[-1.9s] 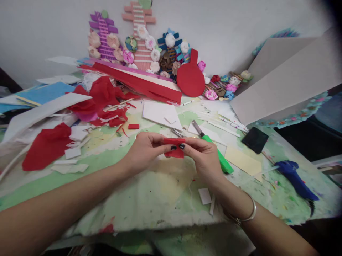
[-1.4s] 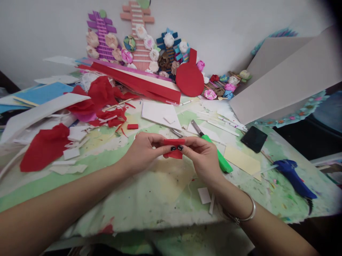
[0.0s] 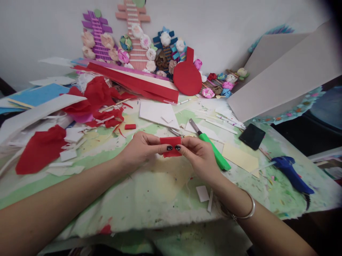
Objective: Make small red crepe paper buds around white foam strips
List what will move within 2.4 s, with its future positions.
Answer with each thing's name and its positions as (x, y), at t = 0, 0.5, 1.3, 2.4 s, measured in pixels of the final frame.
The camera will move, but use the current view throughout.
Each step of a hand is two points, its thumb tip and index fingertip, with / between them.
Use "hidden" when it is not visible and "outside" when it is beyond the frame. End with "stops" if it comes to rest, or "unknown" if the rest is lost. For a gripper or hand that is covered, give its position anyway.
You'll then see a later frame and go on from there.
small red crepe paper piece with white foam strip: (171, 146) (171, 147) (168, 155) (169, 152)
left hand: (172, 148)/(171, 150) (172, 149)/(172, 149) (172, 143)/(171, 153) (169, 138)/(167, 153)
right hand: (177, 147)/(174, 147) (176, 148)/(175, 148) (177, 152)/(172, 154) (175, 151)/(175, 156)

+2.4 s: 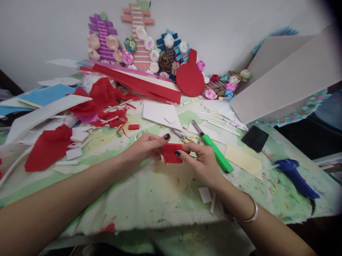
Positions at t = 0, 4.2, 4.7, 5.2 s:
blue hot glue gun: (294, 174) hidden hidden (255, 159)
left hand: (173, 138)/(170, 153) (172, 159)/(171, 146) (158, 137)/(162, 135) unknown

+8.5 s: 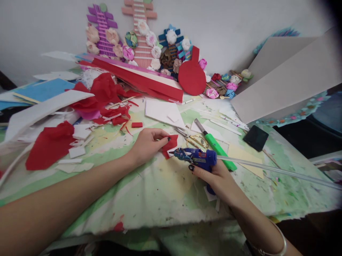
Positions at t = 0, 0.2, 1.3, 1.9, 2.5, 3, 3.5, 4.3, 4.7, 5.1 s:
small red crepe paper piece with white foam strip: (170, 146) (170, 146) (170, 146) (170, 146) (170, 147) (170, 146) (168, 142) (170, 137) (173, 140) (174, 141)
blue hot glue gun: (200, 159) (198, 159) (209, 160) (201, 163) (207, 160) (248, 157) (276, 155) (296, 169) stops
left hand: (169, 140)/(171, 141) (169, 140)/(171, 141) (170, 140)/(171, 141) (170, 140)/(171, 142) (169, 140)/(171, 141) (169, 140)/(171, 141) (168, 136)/(169, 136) (167, 133)/(168, 132) (171, 133)/(171, 132) (175, 136)/(174, 135)
right hand: (192, 166)/(188, 157) (191, 166)/(187, 158) (199, 165)/(194, 159) (194, 170)/(189, 161) (200, 167)/(195, 157) unknown

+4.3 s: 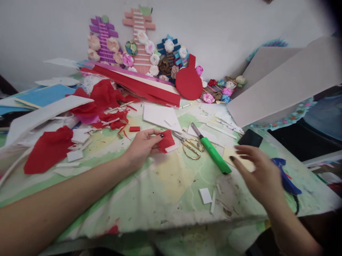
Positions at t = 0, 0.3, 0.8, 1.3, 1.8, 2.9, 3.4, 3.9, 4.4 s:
small red crepe paper piece with white foam strip: (166, 141) (169, 143) (170, 144) (171, 145) (170, 146) (171, 148) (170, 150) (173, 147) (174, 148)
left hand: (163, 137)/(164, 135) (167, 137)/(167, 136) (171, 140)/(170, 139) (171, 141)/(170, 139) (176, 147)/(170, 140) (177, 147)/(170, 143) (177, 150)/(171, 144) (179, 154)/(173, 143) (180, 153)/(175, 145)
right hand: (233, 158)/(234, 151) (176, 157)/(177, 146) (176, 157)/(176, 149) (175, 156)/(178, 152) (176, 155)/(179, 152) (175, 155)/(179, 153) (176, 157)/(178, 154) (178, 153)/(181, 152) (179, 152)/(183, 145)

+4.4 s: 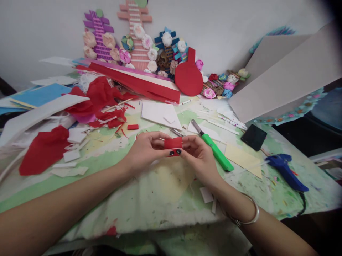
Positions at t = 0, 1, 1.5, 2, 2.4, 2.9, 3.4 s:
small red crepe paper piece with white foam strip: (173, 146) (171, 149) (176, 145) (174, 148) (175, 147) (179, 143) (173, 145)
left hand: (179, 152)/(174, 143) (178, 153)/(171, 149) (164, 138)/(164, 136) (170, 147)/(171, 151) (167, 143)/(168, 148) (160, 129)/(154, 134) (178, 157)/(176, 148)
right hand: (178, 150)/(182, 142) (177, 153)/(183, 140) (183, 149)/(188, 139) (181, 151)/(187, 139) (181, 150)/(187, 140) (185, 147)/(192, 137) (182, 151)/(189, 139)

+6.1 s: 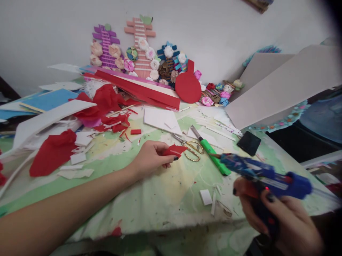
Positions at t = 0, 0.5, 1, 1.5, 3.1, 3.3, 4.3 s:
blue hot glue gun: (265, 185) (214, 174) (210, 174) (215, 175) (275, 174) (276, 182) (276, 182)
left hand: (176, 157)/(174, 159) (175, 159)/(176, 156) (176, 159)/(177, 157) (176, 158)/(176, 156) (177, 152)/(178, 153) (178, 156)/(180, 159) (175, 156)/(175, 161)
right hand: (248, 188)/(234, 195) (205, 180)/(204, 198) (201, 179)/(201, 198) (204, 179)/(210, 203) (265, 170)/(268, 169) (218, 157)/(214, 145) (184, 150)/(178, 156)

